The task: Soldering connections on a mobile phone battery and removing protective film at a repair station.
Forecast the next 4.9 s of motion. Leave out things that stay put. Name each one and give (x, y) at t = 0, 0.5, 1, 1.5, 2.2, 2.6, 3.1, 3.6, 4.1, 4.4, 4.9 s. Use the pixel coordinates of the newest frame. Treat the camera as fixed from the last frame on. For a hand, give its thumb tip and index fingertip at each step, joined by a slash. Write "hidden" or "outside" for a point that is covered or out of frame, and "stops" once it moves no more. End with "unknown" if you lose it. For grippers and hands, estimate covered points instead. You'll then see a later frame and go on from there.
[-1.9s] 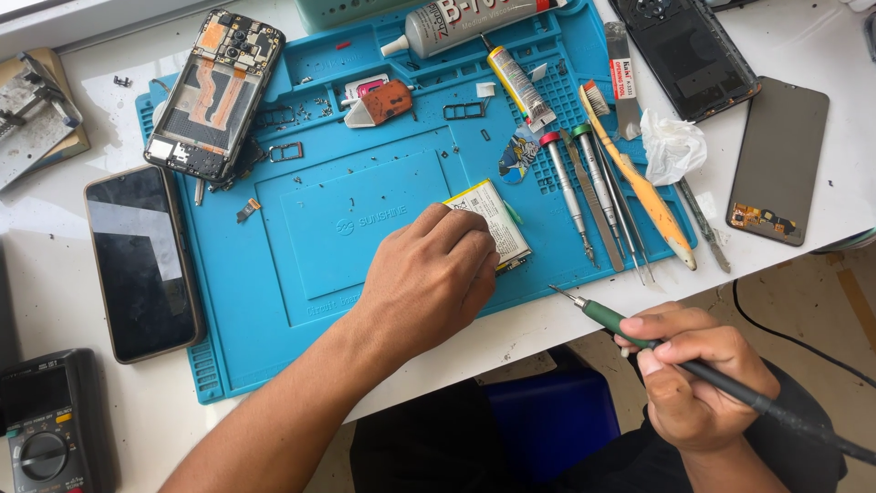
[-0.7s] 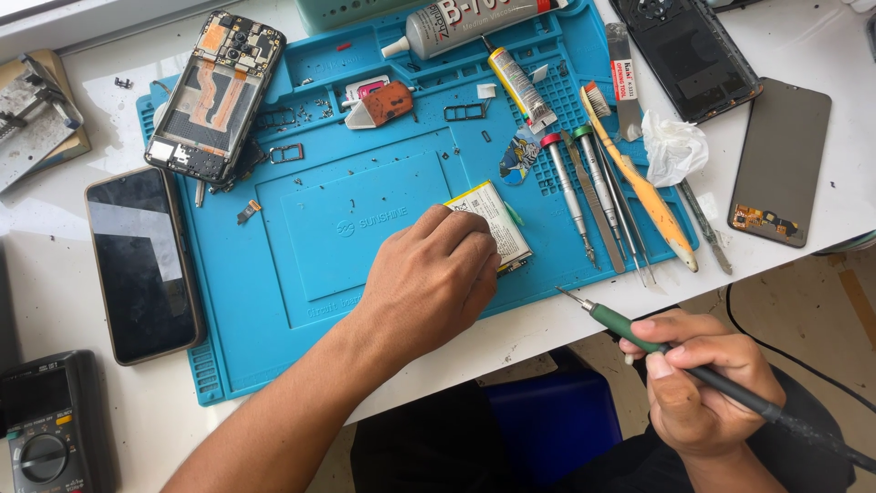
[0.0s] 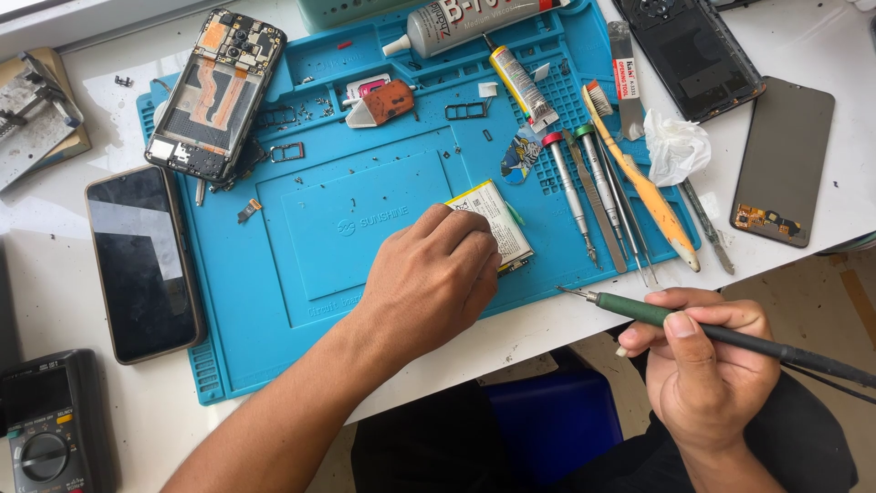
green-handled soldering iron: (684, 325) (686, 324) (690, 323) (675, 291) (652, 290) stops
right hand: (677, 319)/(691, 319) (679, 318)/(695, 318) (685, 318)/(700, 318) (678, 282)/(681, 284) (650, 284)/(658, 283) (649, 286)/(660, 284) stops

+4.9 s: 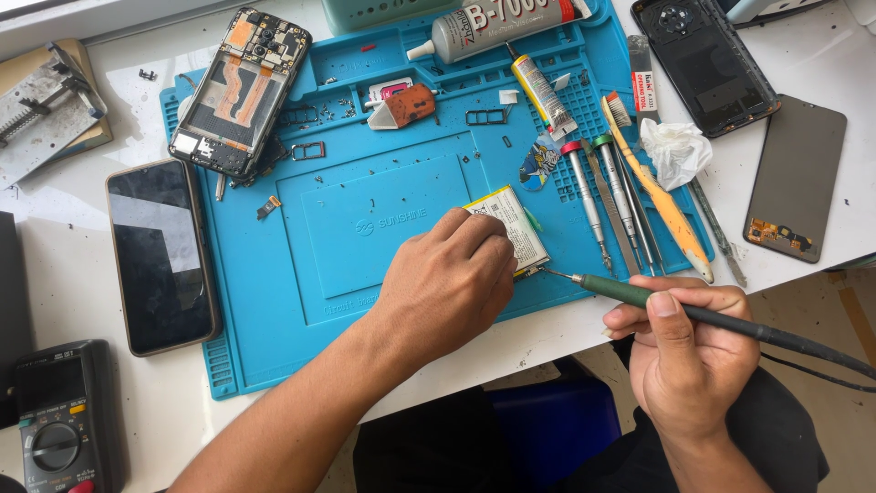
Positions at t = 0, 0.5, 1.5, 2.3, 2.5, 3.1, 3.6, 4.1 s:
green-handled soldering iron: (667, 304) (665, 305) (666, 304) (671, 306) (675, 305) (728, 321) (752, 331) (767, 342)
white phone battery with yellow edges: (508, 233) (508, 232) (509, 233) (506, 233) (505, 232) (503, 238) (486, 241) (486, 241)
left hand: (510, 256)/(499, 259) (510, 255)/(499, 257) (513, 257)/(500, 257) (511, 256)/(497, 260) (515, 261)/(502, 256) (514, 251)/(499, 252) (446, 199)/(438, 199) (391, 152)/(401, 131)
right hand: (659, 299)/(673, 298) (656, 301)/(669, 298) (659, 299)/(672, 298) (665, 299)/(677, 299) (668, 299)/(682, 298) (718, 313)/(730, 312) (745, 325)/(759, 324) (753, 332)/(774, 336)

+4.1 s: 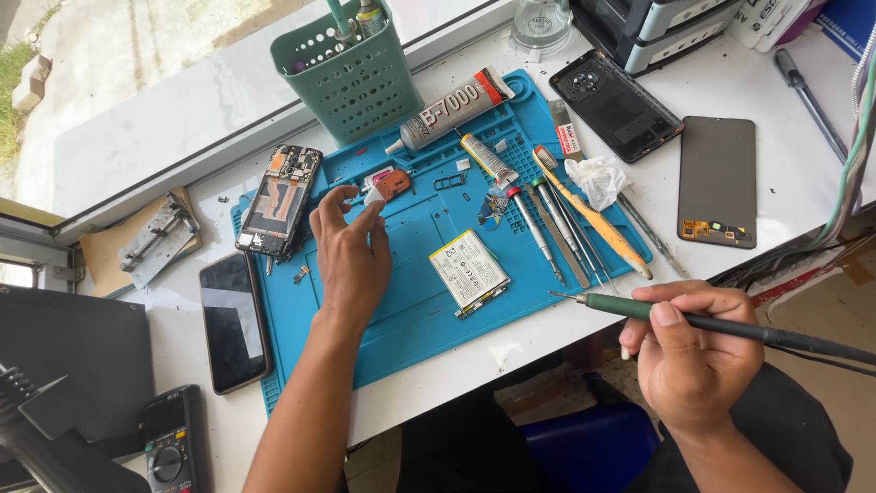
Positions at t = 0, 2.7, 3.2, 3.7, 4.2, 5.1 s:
white phone battery with yellow edges: (469, 273) (469, 273) (469, 273) (461, 275) (459, 309) (443, 270)
left hand: (377, 220)/(384, 204) (421, 272)/(419, 276) (419, 276)/(417, 254) (448, 281)/(428, 218) (459, 298)/(446, 294) (426, 261)/(416, 232)
right hand: (660, 310)/(679, 311) (755, 150)/(716, 146) (486, 268)/(473, 245) (471, 252)/(477, 262) (450, 259)/(452, 285) (453, 250)/(449, 225)

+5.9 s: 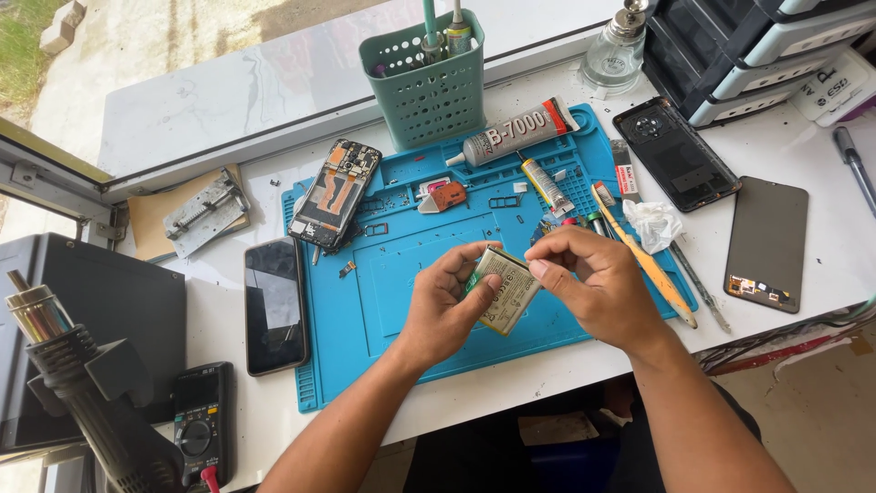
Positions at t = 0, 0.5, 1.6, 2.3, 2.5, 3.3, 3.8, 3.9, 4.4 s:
white phone battery with yellow edges: (502, 290) (501, 304) (492, 309) (499, 308) (497, 306) (490, 290) (495, 293) (492, 297) (492, 305)
left hand: (498, 279)/(500, 242) (501, 294)/(512, 259) (491, 277)/(495, 285) (486, 265)/(502, 274) (491, 267)/(502, 273) (463, 248)/(488, 252) (487, 260)/(503, 259) (484, 261)/(497, 261) (479, 267)/(489, 269)
right hand: (536, 260)/(525, 260) (529, 284)/(526, 293) (515, 289)/(513, 305) (522, 278)/(517, 292) (519, 279)/(514, 292) (504, 283)/(499, 268) (511, 286)/(502, 283) (509, 292)/(501, 288) (508, 295)/(499, 290)

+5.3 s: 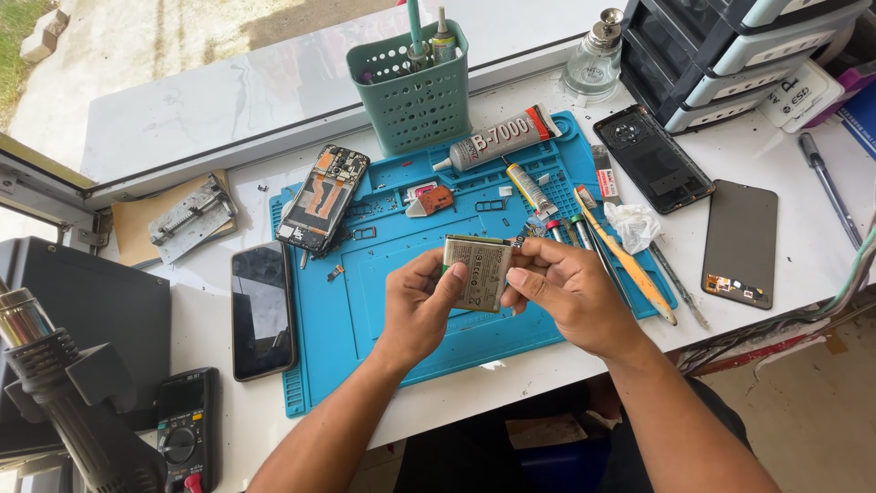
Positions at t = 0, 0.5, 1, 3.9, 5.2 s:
white phone battery with yellow edges: (476, 274) (473, 278) (475, 279) (474, 279) (495, 318)
left hand: (467, 266)/(477, 255) (463, 264)/(479, 262) (469, 268)/(481, 265) (463, 266)/(478, 266) (494, 290)/(505, 287)
right hand: (510, 273)/(494, 264) (545, 296)/(536, 298) unknown

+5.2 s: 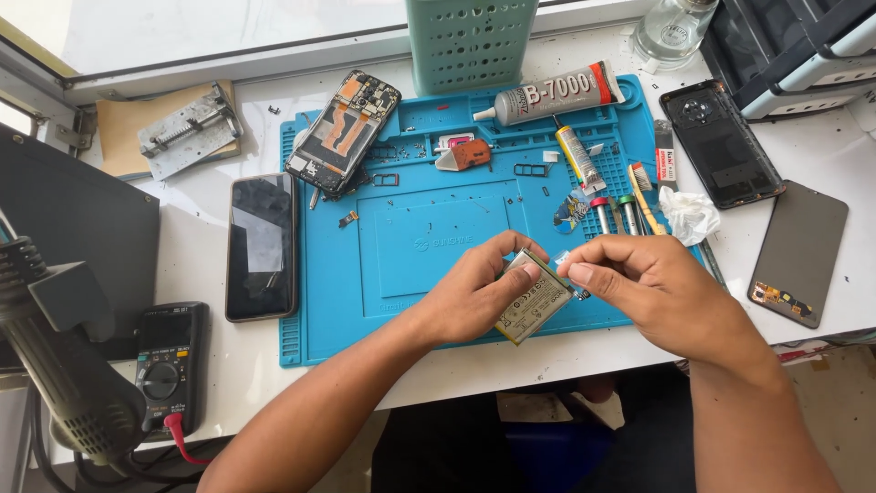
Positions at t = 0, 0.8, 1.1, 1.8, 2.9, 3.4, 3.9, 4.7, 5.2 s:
left hand: (536, 266)/(545, 264) (548, 296)/(551, 269) (547, 295)/(548, 269) (544, 299)/(547, 270) (544, 300)/(547, 273) (543, 301)/(546, 273) (543, 299)/(546, 275) (546, 277)/(546, 270) (539, 268)/(546, 270)
right hand: (573, 268)/(556, 277) (564, 287)/(551, 279) (561, 287)/(548, 274) (559, 290)/(548, 272) (557, 291)/(544, 276) stops

